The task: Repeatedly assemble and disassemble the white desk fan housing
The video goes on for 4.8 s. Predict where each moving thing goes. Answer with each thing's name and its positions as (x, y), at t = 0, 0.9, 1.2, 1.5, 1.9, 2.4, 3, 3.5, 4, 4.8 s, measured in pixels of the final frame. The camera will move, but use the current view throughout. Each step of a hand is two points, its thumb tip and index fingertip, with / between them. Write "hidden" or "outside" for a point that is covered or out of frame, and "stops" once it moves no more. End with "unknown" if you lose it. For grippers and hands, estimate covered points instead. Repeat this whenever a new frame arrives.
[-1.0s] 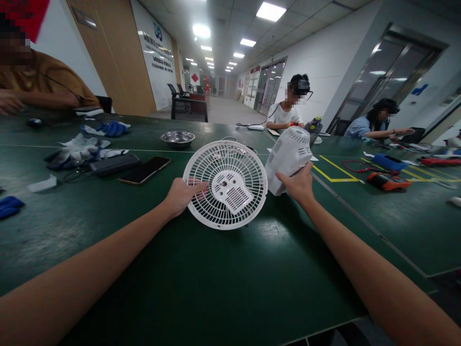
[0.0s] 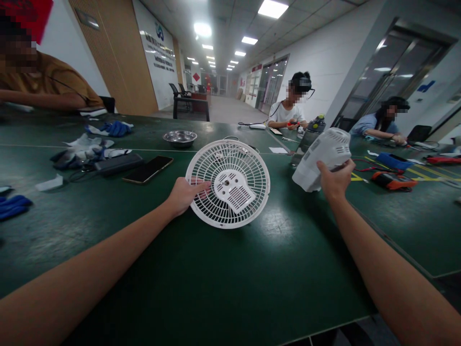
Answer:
white round fan grille with motor: (228, 184) (229, 183) (230, 184) (229, 183) (236, 177) (221, 201) (222, 201) (222, 201) (222, 205) (220, 217)
stack of white motor covers: (323, 159) (315, 165) stops
white vented motor cover: hidden (270, 173) (267, 179) (266, 177) (265, 175) (263, 172) (263, 172) (262, 167) (240, 171) (233, 186)
left hand: (210, 184)/(208, 183) (210, 183)/(208, 183) (209, 182)/(207, 184) (209, 181)/(205, 184) (197, 171)/(201, 172) (204, 181)/(210, 181) (204, 181)/(209, 181) (203, 181)/(208, 181) (206, 179)/(206, 172) (224, 203)/(225, 186)
right hand: (317, 163)/(341, 157) (265, 185)/(276, 174) (265, 186)/(275, 175) (256, 184)/(246, 184) (260, 179)/(261, 163) (245, 196)/(247, 176) (276, 170)/(276, 169) (276, 167)/(269, 170) (248, 189)/(259, 162) (242, 206)/(244, 169)

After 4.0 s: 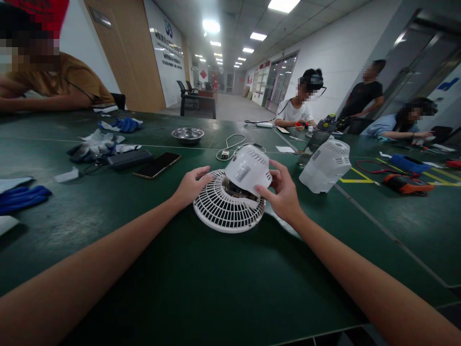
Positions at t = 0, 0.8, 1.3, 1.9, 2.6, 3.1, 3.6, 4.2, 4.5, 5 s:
white round fan grille with motor: (228, 203) (227, 214) (227, 217) (227, 217) (226, 217) (234, 210) (234, 212) (233, 211) (233, 211) (232, 203)
white vented motor cover: (249, 169) (242, 184) (242, 185) (242, 185) (241, 186) (243, 187) (242, 186) (242, 189) (242, 189) (248, 181)
left hand: (214, 177)/(213, 169) (232, 201)/(232, 184) (230, 203)/(234, 184) (231, 203)/(236, 184) (230, 207)/(233, 184) (234, 206)/(235, 159) (238, 215)/(237, 157) (234, 219)/(236, 161) (234, 217)/(235, 162) (213, 172)/(216, 164)
right hand: (256, 188)/(268, 161) (250, 204)/(252, 167) (248, 207)/(251, 167) (248, 207)/(250, 166) (247, 208)/(250, 167) (254, 209)/(255, 166) (254, 213)/(251, 169) (254, 212)/(251, 170) (249, 218)/(249, 170) (265, 199)/(263, 163)

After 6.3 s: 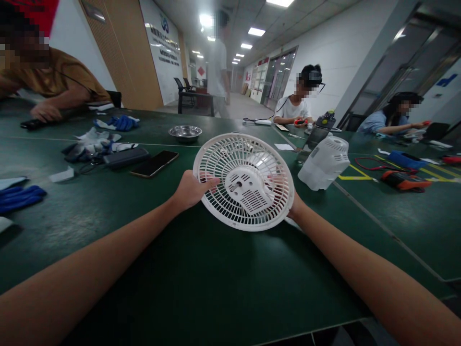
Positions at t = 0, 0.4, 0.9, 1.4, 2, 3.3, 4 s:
white round fan grille with motor: (243, 182) (235, 176) stops
stack of white motor covers: (324, 162) (324, 162) (325, 163) (331, 142) (312, 152) (324, 156) (320, 162)
white vented motor cover: (279, 177) (288, 172) (287, 176) (287, 176) hidden hidden hidden

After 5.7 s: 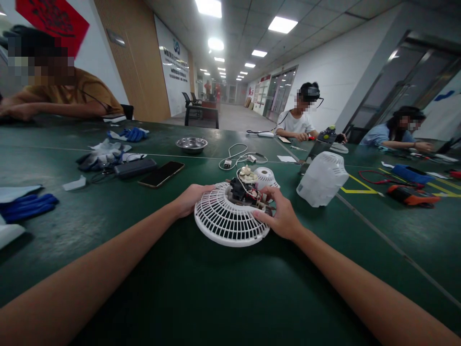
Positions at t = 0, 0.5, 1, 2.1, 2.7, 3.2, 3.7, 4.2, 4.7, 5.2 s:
white round fan grille with motor: (233, 211) (232, 214) (232, 214) (232, 219) (228, 229) (228, 229) (234, 212) stops
white vented motor cover: (265, 179) (265, 179) (271, 181) (247, 192) (246, 196) (244, 198) (250, 191) stops
black smartphone: (161, 174) (161, 174) (161, 174) (161, 174) (161, 174) (161, 174) (161, 174) (170, 177) (178, 166) (177, 167)
left hand: (216, 187)/(219, 191) (219, 187)/(218, 193) (219, 187)/(217, 193) (237, 209)/(238, 183) (236, 216)/(240, 190) (234, 219)/(239, 191) (204, 178)/(196, 167) (177, 183)/(166, 182) (183, 174)/(184, 166) (178, 171)/(184, 168)
right hand: (254, 212)/(260, 194) (268, 194)/(279, 172) (285, 180)/(279, 181) (255, 212)/(260, 176) (254, 220)/(257, 177) (251, 221)/(256, 177) (255, 212)/(262, 174) stops

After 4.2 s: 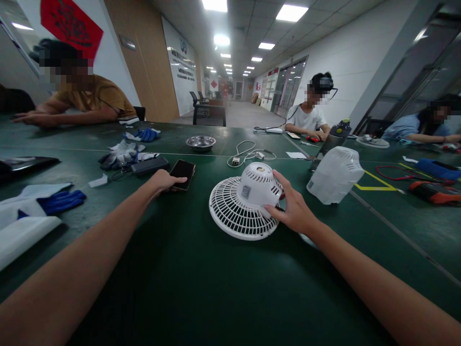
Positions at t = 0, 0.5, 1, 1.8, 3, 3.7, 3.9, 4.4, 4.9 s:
white round fan grille with motor: (243, 209) (243, 209) (243, 209) (243, 209) (243, 219) (253, 221) stops
white vented motor cover: (260, 186) (259, 187) (259, 187) (259, 187) (258, 192) (258, 198) (258, 200) stops
black smartphone: (181, 175) (189, 164) (188, 165) (180, 177) stops
left hand: (188, 181)/(177, 181) (193, 172)/(194, 164) (188, 170)/(194, 166) (171, 167)/(170, 173) (247, 206)/(248, 185) (248, 229)/(252, 169) (248, 227)/(254, 175) (245, 229)/(254, 178) (247, 231)/(253, 177)
right hand: (265, 208)/(273, 170) (265, 208)/(273, 171) (265, 208)/(273, 170) (266, 207)/(273, 171) (263, 218)/(269, 174) (265, 228)/(269, 175) (265, 228)/(266, 180) (268, 227)/(266, 184) (269, 230)/(265, 179)

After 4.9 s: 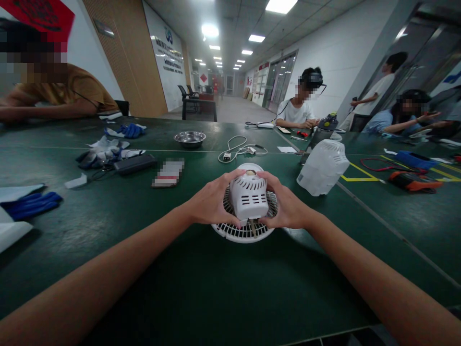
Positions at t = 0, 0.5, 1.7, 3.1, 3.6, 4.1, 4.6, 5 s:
white round fan grille with motor: (244, 212) (242, 207) (248, 190) (242, 189) stops
stack of white motor covers: (323, 167) (323, 167) (323, 167) (312, 157) (333, 157) (338, 160) (331, 170) (331, 170)
white vented motor cover: (249, 196) (257, 185) hidden hidden hidden hidden hidden hidden
white vented motor cover: hidden hidden hidden hidden hidden hidden (356, 134) (278, 173)
left hand: (239, 225)/(244, 171) (224, 182)/(225, 172) (227, 184)/(226, 185) stops
right hand: (260, 223)/(256, 172) (267, 209)/(268, 162) unknown

